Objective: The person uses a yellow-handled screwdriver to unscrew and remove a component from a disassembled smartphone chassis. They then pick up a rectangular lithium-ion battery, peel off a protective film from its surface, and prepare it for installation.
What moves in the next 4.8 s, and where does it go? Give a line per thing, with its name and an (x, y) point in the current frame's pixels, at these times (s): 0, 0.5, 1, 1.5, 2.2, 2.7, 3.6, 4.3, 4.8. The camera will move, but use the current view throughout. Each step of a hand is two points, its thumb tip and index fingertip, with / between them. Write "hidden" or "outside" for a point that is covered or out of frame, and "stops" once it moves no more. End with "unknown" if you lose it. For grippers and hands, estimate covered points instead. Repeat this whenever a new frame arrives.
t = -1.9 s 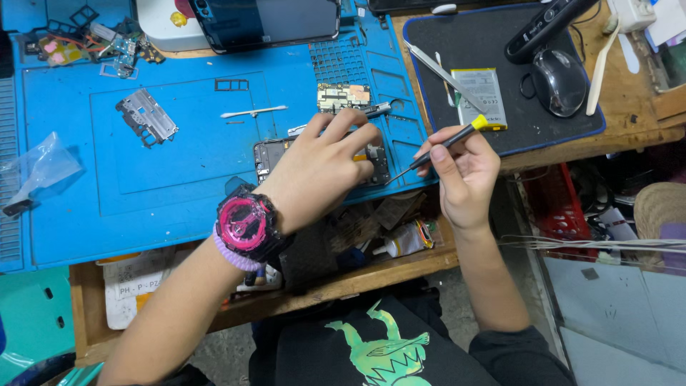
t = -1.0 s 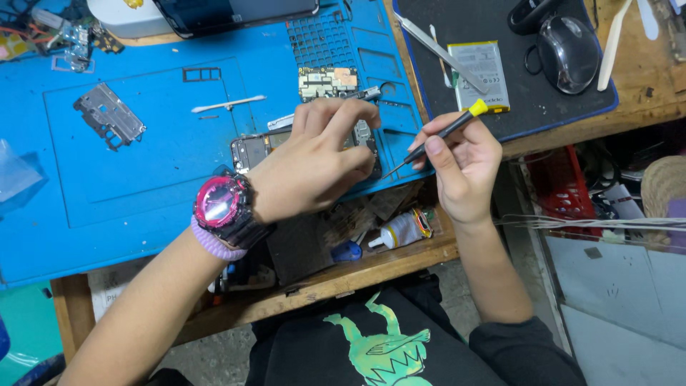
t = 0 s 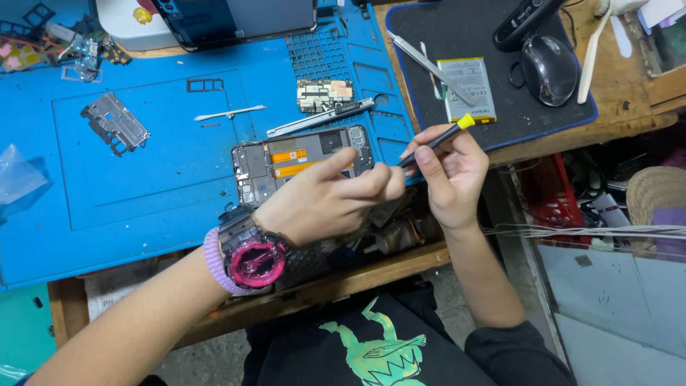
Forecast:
black screwdriver with yellow cap: (434, 144) (431, 146) (422, 206) (422, 208) (422, 204) (418, 181) (393, 142) (384, 164) (387, 164)
left hand: (355, 199)/(354, 185) (356, 191)/(362, 173) (334, 198)/(355, 175) (338, 203)/(358, 177) (334, 207)/(359, 178) (336, 204)/(356, 176) (339, 202)/(366, 174) (344, 210)/(364, 180) (343, 208)/(360, 180)
right hand: (421, 148)/(421, 138) (421, 148)/(422, 138) (403, 197)/(414, 185) (400, 200)/(412, 188) (402, 197)/(415, 187) (395, 179)/(411, 161) (367, 151)/(393, 129) (389, 169)/(401, 142) (374, 172)/(403, 148)

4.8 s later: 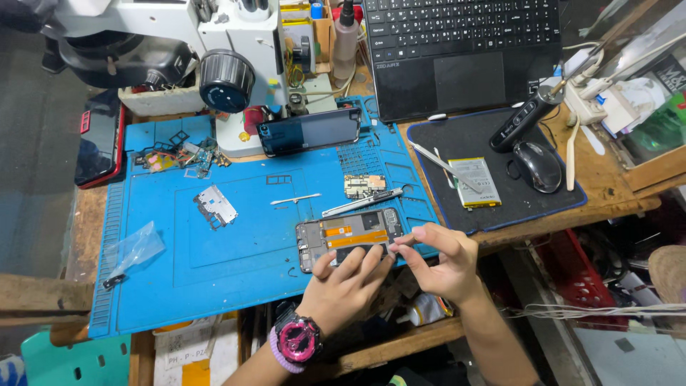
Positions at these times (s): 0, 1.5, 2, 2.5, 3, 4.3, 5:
black screwdriver with yellow cap: (407, 241) (419, 246) (413, 241) (421, 247) (417, 235) (405, 246) (419, 241)
right hand: (399, 248)/(417, 230) (400, 253)/(426, 228) (407, 248)/(427, 228) (414, 253)/(433, 230) (408, 246)/(430, 225) (396, 251)/(412, 233) (408, 246)/(432, 227)

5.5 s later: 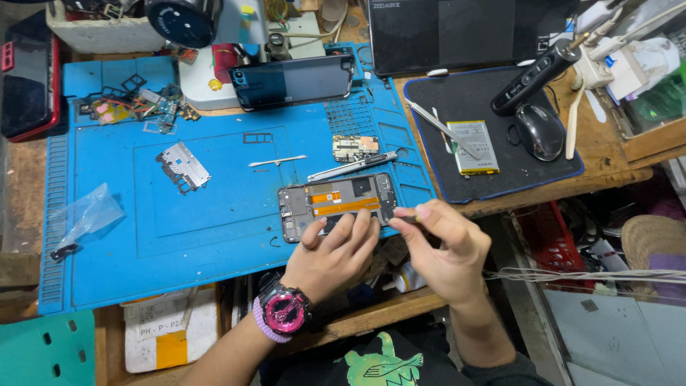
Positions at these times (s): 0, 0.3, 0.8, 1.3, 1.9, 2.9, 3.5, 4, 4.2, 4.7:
black screwdriver with yellow cap: (407, 219) (394, 224) (406, 215) (411, 225) (405, 214) (405, 226) (409, 219) (404, 225) (402, 219) (451, 192)
left hand: (366, 243)/(371, 222) (366, 242)/(370, 223) (370, 317)/(289, 285) (388, 324)/(324, 294) (381, 309)/(324, 256) (388, 311)/(338, 251) (352, 253)/(344, 206) (302, 251)/(273, 168) (304, 249)/(257, 156) (306, 253)/(265, 169)
right hand: (392, 221)/(422, 208) (390, 233)/(408, 219) (398, 221)/(423, 201) (388, 221)/(430, 218) (392, 220)/(422, 201) (393, 226)/(418, 210) (393, 224)/(428, 207) (397, 230)/(424, 206) (392, 223)/(393, 213) (426, 199)/(481, 165)

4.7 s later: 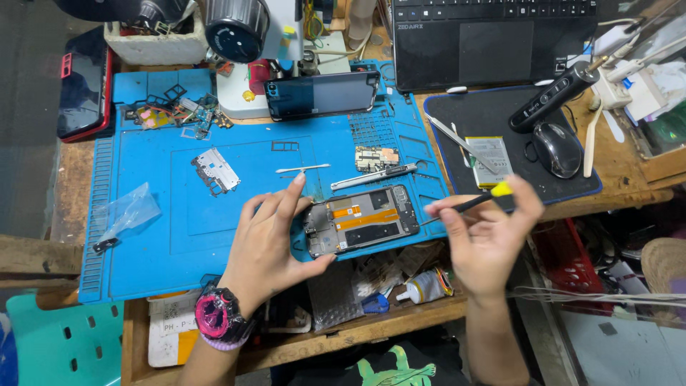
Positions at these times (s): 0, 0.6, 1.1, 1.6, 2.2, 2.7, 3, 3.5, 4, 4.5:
black screwdriver with yellow cap: (472, 203) (427, 167) (429, 168) (422, 172) (413, 173) (413, 175) (412, 178) (414, 176) (442, 169) (439, 168)
right hand: (446, 209)/(501, 178) (414, 175)/(437, 138) (414, 174)/(440, 140) (411, 180)/(429, 143) (401, 179)/(414, 152) (405, 188)/(413, 155) (403, 185)/(417, 159) (401, 181)/(420, 152) (426, 174)/(458, 144) (421, 172)/(451, 142)

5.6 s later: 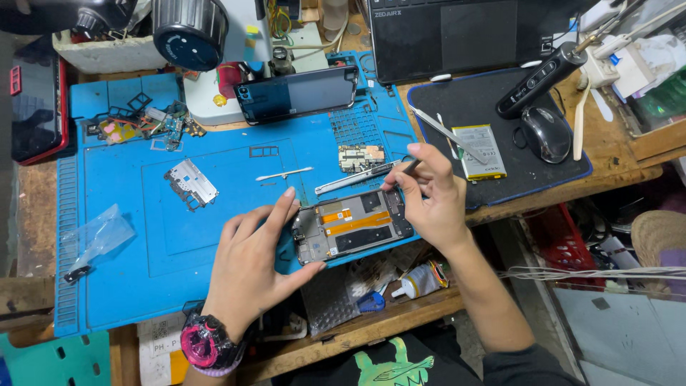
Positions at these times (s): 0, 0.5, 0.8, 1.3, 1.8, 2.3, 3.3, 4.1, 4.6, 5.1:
black screwdriver with yellow cap: (407, 169) (422, 166) (512, 158) (387, 128) (364, 127) (361, 131) (372, 149) (325, 213) (328, 187) (338, 176)
open smartphone chassis: (353, 225) (352, 226) (352, 228) (349, 224) (349, 225) (348, 225) (349, 227) (346, 227) (339, 229) (337, 229)
phone motherboard with metal shields: (361, 158) (361, 158) (361, 158) (361, 158) (353, 157) (351, 154) (338, 177) (297, 238) stops
left hand: (319, 264)/(287, 187) (320, 266)/(288, 190) (320, 267)/(288, 192) (317, 263)/(284, 189) (318, 265)/(280, 185) (318, 265)/(283, 190) (321, 263)/(283, 191) (312, 255)/(279, 214) (298, 259)/(279, 218) (301, 252)/(280, 206)
right hand: (396, 175)/(413, 145) (406, 167)/(434, 141) (490, 158)/(555, 143) (380, 155)/(387, 149) (360, 169)/(371, 143) (364, 173)/(375, 148) (352, 175)/(362, 181) (310, 232)/(317, 234) (318, 205)/(316, 187) (326, 190)/(325, 184)

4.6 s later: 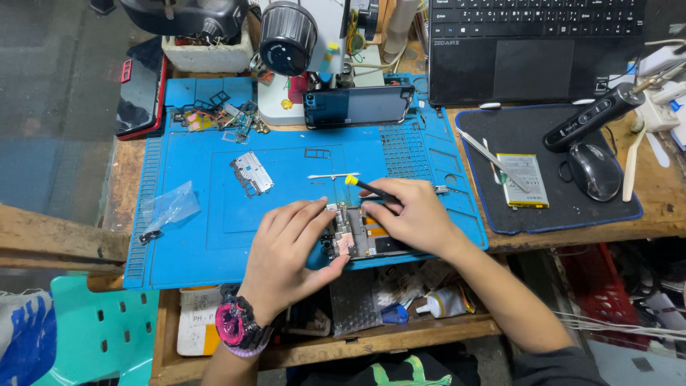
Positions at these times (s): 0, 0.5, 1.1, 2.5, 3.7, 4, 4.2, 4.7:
black screwdriver with yellow cap: (375, 191) (386, 182) (400, 183) (389, 197) (365, 238) (361, 239) (362, 238) (354, 239)
left hand: (341, 250)/(331, 209) (344, 244)/(333, 198) (353, 251)/(339, 190) (351, 254)/(333, 180) (350, 248)/(332, 184) (351, 249)/(338, 196) (350, 248)/(339, 197) (347, 248)/(335, 191)
right hand: (364, 206)/(363, 189) (373, 193)/(372, 187) (382, 193)/(381, 189) (381, 207)/(373, 193) (366, 244)/(353, 230) (368, 247)/(354, 230) (368, 248)/(354, 230) (361, 247)/(352, 229)

